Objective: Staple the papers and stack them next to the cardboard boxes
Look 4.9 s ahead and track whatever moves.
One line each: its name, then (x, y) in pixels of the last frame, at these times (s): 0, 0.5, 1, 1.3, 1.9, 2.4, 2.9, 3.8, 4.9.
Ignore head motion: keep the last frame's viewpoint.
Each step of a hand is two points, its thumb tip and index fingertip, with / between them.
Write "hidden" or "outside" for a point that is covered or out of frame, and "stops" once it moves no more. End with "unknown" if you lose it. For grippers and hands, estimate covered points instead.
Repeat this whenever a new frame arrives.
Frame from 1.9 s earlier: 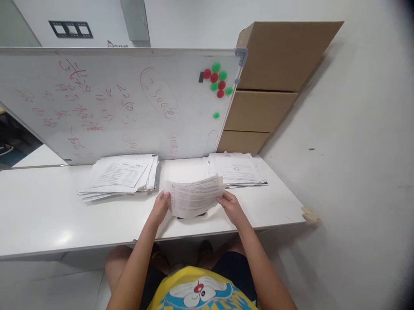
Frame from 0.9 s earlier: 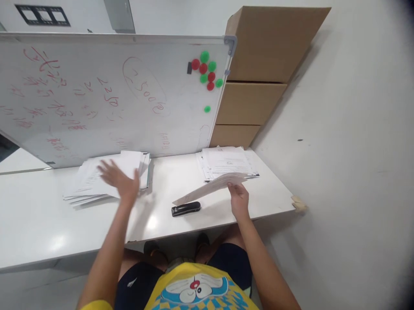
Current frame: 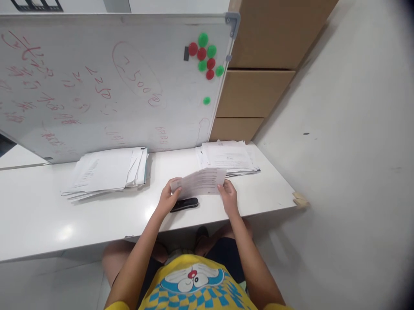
black stapler: (185, 204) (191, 204) (192, 203) (190, 202) (194, 203) (196, 204) (192, 205) (180, 211) (180, 211)
papers with dense printed text: (199, 182) (232, 200) (230, 210) (225, 214) (227, 215) (224, 215) (221, 213) (233, 159) (227, 160)
papers with printed form: (103, 170) (103, 170) (103, 170) (103, 170) (103, 170) (103, 170) (103, 170) (105, 172) (223, 172)
left hand: (180, 188)/(181, 182) (194, 209)/(194, 194) (191, 206)/(193, 193) (190, 205)/(188, 187) (192, 206)/(196, 197) (193, 207)/(197, 199) (187, 210)/(196, 200) (123, 192)/(130, 182) (122, 200)/(132, 185)
right hand: (218, 186)/(219, 182) (253, 201)/(252, 198) (247, 212)/(246, 208) (242, 214)/(242, 214) (247, 214)/(246, 212) (244, 214)/(243, 213) (240, 211)/(238, 210) (247, 157)/(253, 151) (231, 180)/(234, 180)

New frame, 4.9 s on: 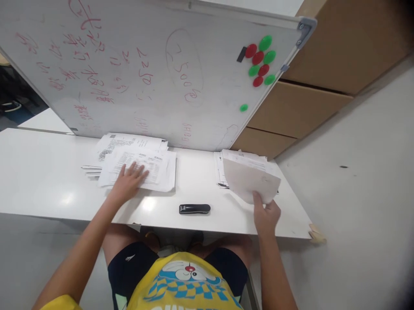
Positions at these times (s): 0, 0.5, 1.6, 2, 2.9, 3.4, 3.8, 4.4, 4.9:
black stapler: (195, 208) (195, 208) (195, 208) (195, 208) (195, 208) (195, 208) (195, 208) (205, 208) (206, 206)
papers with printed form: (251, 182) (272, 201) (243, 204) (219, 186) (192, 185) (189, 187) (190, 189) (240, 224) (232, 222)
left hand: (136, 183)/(148, 171) (132, 171)/(132, 168) unknown
right hand: (255, 192)/(255, 191) (269, 210)/(268, 210) (247, 209)/(249, 202) (222, 209)/(219, 207) (216, 192)/(220, 185) (215, 204)/(209, 187) (210, 194)/(209, 189) (257, 221)/(255, 217) (250, 222)/(246, 216)

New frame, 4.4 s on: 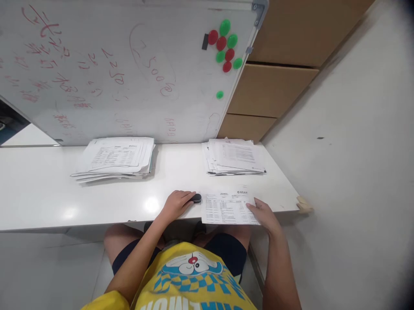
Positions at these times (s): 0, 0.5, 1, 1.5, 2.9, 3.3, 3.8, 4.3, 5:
black stapler: (195, 198) (197, 196) (198, 195) (196, 193) (187, 196) stops
papers with printed form: (230, 208) (222, 207) (223, 209) (240, 152) (235, 151) stops
papers with printed table: (118, 155) (118, 155) (118, 155) (118, 155) (112, 151) (112, 151) (112, 154) (113, 153) (111, 149)
left hand: (193, 201)/(197, 193) (192, 201)/(198, 194) (191, 202)/(199, 195) (187, 200)/(197, 192) (127, 163)/(124, 165) (129, 163)/(124, 160) (139, 158)/(127, 156) (136, 155)/(128, 153) (129, 154)/(129, 153)
right hand: (244, 203)/(243, 200) (238, 204)/(235, 200) (243, 201)/(240, 198) (256, 152)/(261, 146) (247, 164)/(252, 160) (247, 164)/(250, 160) (247, 164)/(250, 160) (247, 164)/(251, 160) (252, 167)/(252, 161)

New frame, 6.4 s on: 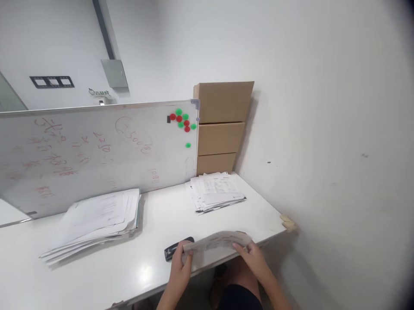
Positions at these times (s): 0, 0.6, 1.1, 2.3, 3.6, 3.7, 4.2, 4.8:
black stapler: (176, 249) (184, 245) (186, 244) (186, 253) stops
papers with printed table: (217, 242) (230, 252) (230, 257) (230, 240) (220, 190) stops
papers with faint printed text: (97, 216) (97, 216) (97, 216) (97, 216) (99, 219) (98, 220) (167, 238) (206, 244)
left hand: (190, 251)/(191, 249) (184, 247)/(183, 239) (185, 249)/(183, 242) (183, 236)/(185, 225) (117, 222)/(112, 223) (112, 221)/(110, 223) (168, 245)/(172, 227) (125, 226)/(118, 219)
right hand: (233, 246)/(230, 241) (245, 248)/(244, 248) (242, 249)/(240, 251) (240, 223)/(238, 224) (242, 198)/(244, 182) (236, 198)/(237, 184) (181, 234)/(179, 229) (225, 243)/(224, 237)

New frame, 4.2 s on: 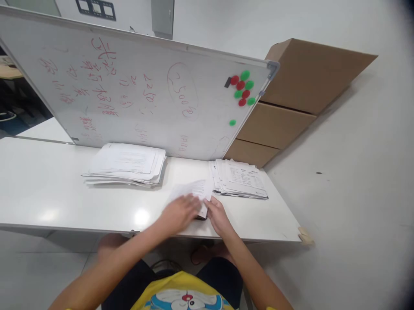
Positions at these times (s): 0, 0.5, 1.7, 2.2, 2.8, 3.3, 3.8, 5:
papers with faint printed text: (191, 197) (220, 214) (224, 210) (247, 219) (252, 225) (242, 239) (237, 231) (235, 228)
left hand: (188, 202)/(194, 190) (149, 173)/(143, 166) (235, 238)/(242, 220) (222, 214)/(210, 197) (231, 224)/(235, 224) (228, 227)/(226, 229) (215, 228)/(213, 222) (198, 220)/(201, 213)
right hand: (205, 198)/(200, 194) (238, 220)/(236, 216) (242, 217)/(239, 210) (265, 221)/(265, 216) (272, 220)/(269, 217) (265, 234)/(262, 226) (256, 228)/(253, 228) (256, 226)/(253, 225)

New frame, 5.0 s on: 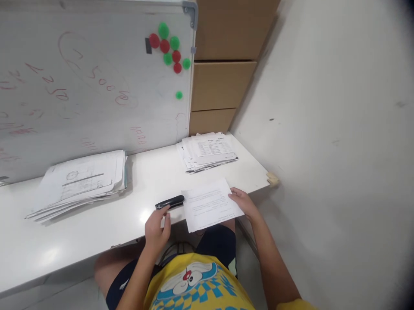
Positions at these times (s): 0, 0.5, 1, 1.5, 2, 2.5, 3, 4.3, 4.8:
black stapler: (170, 202) (175, 198) (180, 198) (180, 197) (178, 196) (172, 207) stops
papers with faint printed text: (211, 204) (212, 207) (215, 205) (205, 207) (207, 207) (211, 149) (209, 152) stops
sheet with circle diagram and dark stripe: (81, 178) (81, 178) (81, 178) (81, 178) (81, 178) (81, 178) (81, 180) (149, 225) (162, 249)
left hand: (173, 214)/(175, 205) (177, 201)/(178, 194) (180, 201)/(180, 193) (180, 202)/(183, 191) (176, 202)/(178, 191) (108, 206)/(106, 197) (108, 190)/(109, 194) (156, 249)/(170, 231) (88, 197)/(87, 188)
right hand: (227, 194)/(226, 194) (229, 198)/(226, 197) (235, 196)/(232, 194) (225, 196)/(222, 196) (229, 195)/(225, 193) (226, 145)/(225, 140) (241, 195)/(244, 182) (164, 221)/(165, 211) (180, 233)/(177, 229)

